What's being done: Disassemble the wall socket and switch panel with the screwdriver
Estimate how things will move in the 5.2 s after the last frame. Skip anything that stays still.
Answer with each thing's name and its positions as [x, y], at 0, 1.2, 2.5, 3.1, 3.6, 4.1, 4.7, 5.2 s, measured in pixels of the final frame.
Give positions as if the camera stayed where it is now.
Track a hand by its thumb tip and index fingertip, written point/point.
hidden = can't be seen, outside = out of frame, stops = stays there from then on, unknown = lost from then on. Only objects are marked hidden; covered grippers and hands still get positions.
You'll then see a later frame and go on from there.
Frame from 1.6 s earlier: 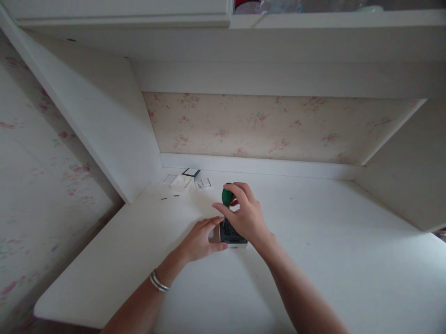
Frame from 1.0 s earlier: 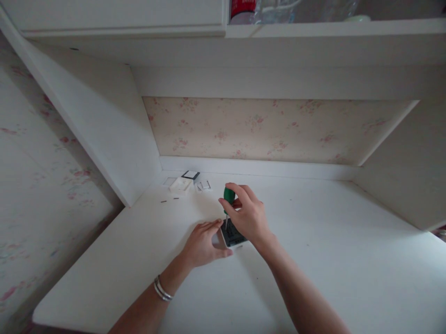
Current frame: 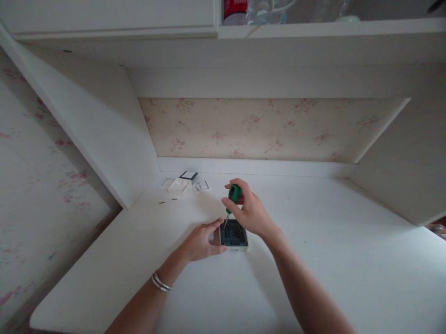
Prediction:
green-handled screwdriver: [232, 201] [231, 205] [234, 206] [230, 208] [230, 206] [223, 212] stops
right hand: [228, 200]/[229, 184] [233, 196]/[231, 177] [233, 196]/[230, 190] [229, 198]/[227, 192] [222, 187]/[239, 187] [220, 209]/[220, 200] [221, 212]/[218, 200] [217, 210]/[220, 197]

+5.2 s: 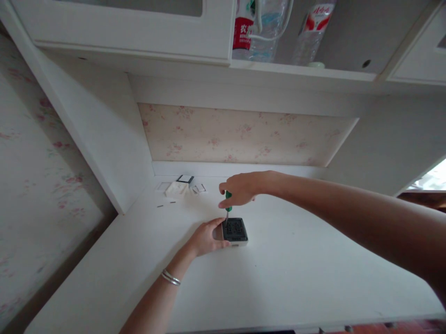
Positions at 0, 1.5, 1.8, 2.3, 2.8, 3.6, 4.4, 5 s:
right hand: [225, 206]/[225, 196] [218, 199]/[223, 197] [223, 202]/[222, 197] [229, 206]/[219, 199] [227, 200]/[222, 197] [223, 206]/[222, 197] [229, 204]/[220, 202] [230, 207]/[217, 202]

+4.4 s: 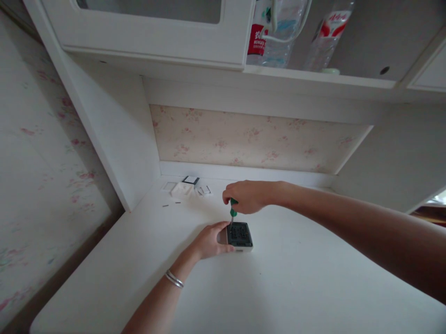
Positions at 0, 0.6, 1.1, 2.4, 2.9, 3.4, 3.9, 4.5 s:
green-handled screwdriver: [233, 210] [234, 211] [234, 211] [263, 211] [260, 214] stops
right hand: [235, 208]/[227, 205] [237, 211]/[224, 205] [232, 213]/[225, 199] [269, 208]/[266, 207] [258, 209]/[263, 212] [260, 212]/[259, 211] [259, 208]/[258, 209] [258, 209]/[257, 209]

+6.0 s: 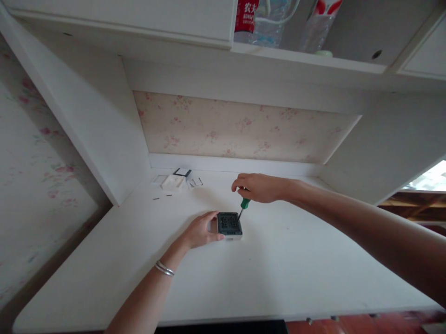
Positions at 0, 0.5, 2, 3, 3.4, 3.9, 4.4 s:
right hand: [241, 191]/[234, 193] [250, 203]/[242, 206] [242, 196]/[246, 196] [239, 206]/[239, 200] [233, 191]/[243, 190] [241, 197]/[241, 196] [251, 204]/[246, 200]

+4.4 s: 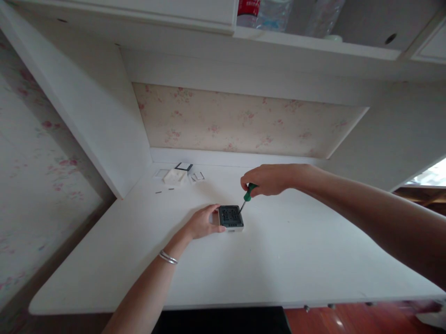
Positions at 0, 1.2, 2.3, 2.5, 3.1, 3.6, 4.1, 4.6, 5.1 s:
green-handled screwdriver: [248, 196] [246, 195] [243, 195] [245, 197] [244, 195] [242, 194] [241, 195] [239, 195] [237, 196]
right hand: [253, 196]/[247, 192] [251, 197]/[239, 188] [246, 191]/[240, 191] [244, 194]/[238, 189] [239, 185]/[241, 188] [241, 192]/[238, 188] [241, 191]/[235, 189] [237, 188]/[233, 188] [234, 192]/[234, 189]

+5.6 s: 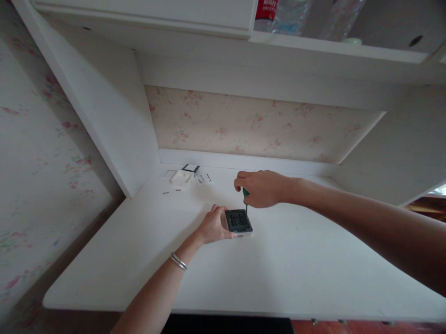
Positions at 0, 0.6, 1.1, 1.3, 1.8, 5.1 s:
green-handled screwdriver: [247, 200] [247, 200] [245, 199] [245, 200] [244, 201] [234, 194]
right hand: [246, 196]/[238, 192] [242, 192]/[241, 188] [244, 196]/[241, 190] [246, 197]/[239, 192] [242, 197]/[240, 191] [235, 181]/[235, 183]

